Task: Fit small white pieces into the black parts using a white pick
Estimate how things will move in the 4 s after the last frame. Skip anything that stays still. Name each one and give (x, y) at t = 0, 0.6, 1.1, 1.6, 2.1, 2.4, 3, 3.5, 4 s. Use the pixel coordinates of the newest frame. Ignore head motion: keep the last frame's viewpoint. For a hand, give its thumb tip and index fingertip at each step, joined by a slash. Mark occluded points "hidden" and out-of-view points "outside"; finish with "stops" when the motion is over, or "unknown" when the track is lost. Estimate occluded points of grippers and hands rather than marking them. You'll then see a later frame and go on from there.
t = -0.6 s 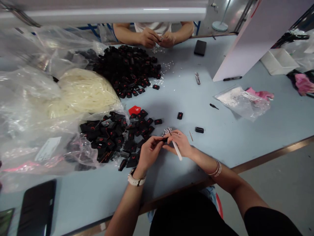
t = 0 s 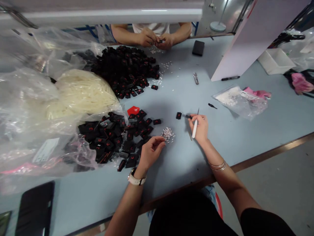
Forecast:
white pick: (195, 126) (189, 128) (183, 129) (184, 134) (183, 138) (185, 137) (179, 142) (183, 139) (186, 137)
small black plastic part: (189, 117) (192, 117) (195, 117) stops
small black plastic part: (179, 115) (179, 115) (179, 118) (174, 125) (164, 142) (160, 138) stops
left hand: (164, 143)/(164, 141) (152, 141)/(156, 134) (158, 140)/(162, 136) (159, 139)/(160, 136) (165, 142)/(166, 139) (160, 140)/(160, 137) stops
right hand: (190, 119)/(192, 122) (186, 121)/(184, 124) (179, 126)/(178, 126) (177, 128)/(178, 130) (175, 132)/(179, 134) (177, 133)/(181, 134) (176, 136)/(176, 139) (178, 137)/(180, 137) (180, 135)/(183, 134)

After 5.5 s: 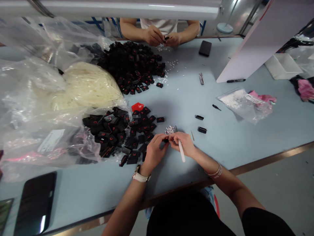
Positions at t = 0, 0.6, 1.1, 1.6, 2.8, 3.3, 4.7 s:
right hand: (171, 141)/(178, 144) (172, 141)/(179, 142) (171, 140)/(176, 143) (170, 140)/(169, 144) (171, 138)/(178, 142) (172, 139)/(173, 145) (171, 140)/(179, 141)

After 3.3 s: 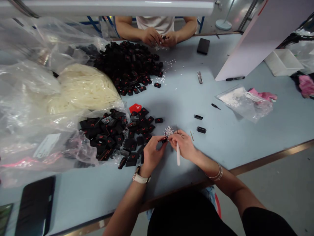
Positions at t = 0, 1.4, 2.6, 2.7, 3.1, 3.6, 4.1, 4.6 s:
white pick: (178, 150) (181, 146) (179, 148) (179, 148) (178, 149) (177, 151) (173, 154) (190, 143)
right hand: (172, 140)/(172, 146) (170, 140)/(178, 142) (175, 142)/(177, 143) (175, 142)/(177, 143) (174, 142)/(175, 145) (173, 142)/(172, 147) (168, 143)/(163, 146) (184, 133)/(178, 137)

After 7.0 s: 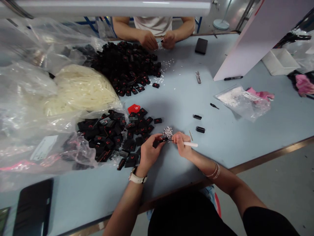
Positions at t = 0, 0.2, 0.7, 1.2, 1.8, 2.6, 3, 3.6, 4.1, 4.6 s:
white pick: (186, 144) (184, 142) (183, 142) (181, 146) (183, 146) (187, 144) (190, 136) (188, 136) (188, 135) (201, 145)
small black plastic part: (163, 140) (164, 139) (164, 139) (164, 139) (164, 139) (164, 139) (162, 137) (154, 133) (160, 137) (160, 137)
left hand: (163, 141)/(162, 135) (163, 141)/(162, 136) (163, 141)/(162, 136) (163, 142)/(162, 136) (163, 141)/(162, 136) (163, 141)/(162, 136) (162, 139)/(162, 136) (153, 135)/(152, 132) (170, 144)/(173, 144) (179, 152)/(182, 150)
right hand: (177, 135)/(174, 144) (175, 135)/(173, 144) (174, 134)/(173, 144) (171, 138)/(173, 146) (174, 138)/(172, 146) (177, 135)/(175, 143) (185, 125)/(180, 133) (183, 126)/(179, 132) (184, 125)/(180, 131) (190, 139)/(192, 138)

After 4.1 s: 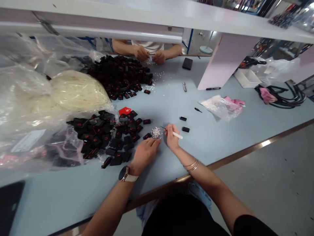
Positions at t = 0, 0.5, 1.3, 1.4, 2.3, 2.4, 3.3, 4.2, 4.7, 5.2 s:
white pick: (174, 134) (186, 143) (192, 134) (192, 134) (182, 143) (179, 145) (170, 135) (169, 140) (172, 137) (175, 139)
small black plastic part: (185, 129) (185, 129) (184, 128) (184, 128) (173, 139) (168, 140) (166, 148) (166, 150) (163, 145) (160, 143)
left hand: (157, 143)/(160, 143) (166, 152)/(169, 150) (169, 152)/(174, 152) (170, 152)/(175, 152) (169, 147)/(172, 138) (167, 146)/(170, 138) (166, 151)/(168, 148) (168, 152)/(170, 149) (164, 147)/(165, 144) (160, 144)/(157, 146)
right hand: (170, 124)/(167, 131) (176, 137)/(178, 138) (186, 131)/(187, 133) (186, 131)/(187, 133) (174, 141)/(175, 142) (172, 142)/(174, 143) (164, 132)/(168, 133) (160, 136)/(164, 139) (163, 133)/(169, 134) (162, 140)/(171, 137)

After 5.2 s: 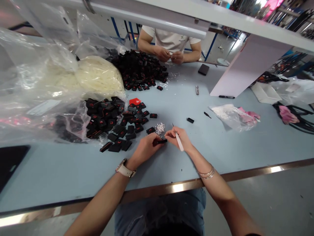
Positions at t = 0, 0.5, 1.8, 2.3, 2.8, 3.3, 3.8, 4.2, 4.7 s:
white pick: (178, 140) (175, 143) (176, 143) (175, 146) (176, 148) (175, 143) (185, 132) (182, 134) (180, 134)
right hand: (165, 138)/(175, 136) (163, 141)/(172, 140) (162, 138)/(174, 140) (163, 140)/(172, 144) (165, 141)/(166, 146) (164, 140)/(172, 140) (181, 124)/(174, 138) (173, 127)/(172, 142) (171, 127)/(170, 142)

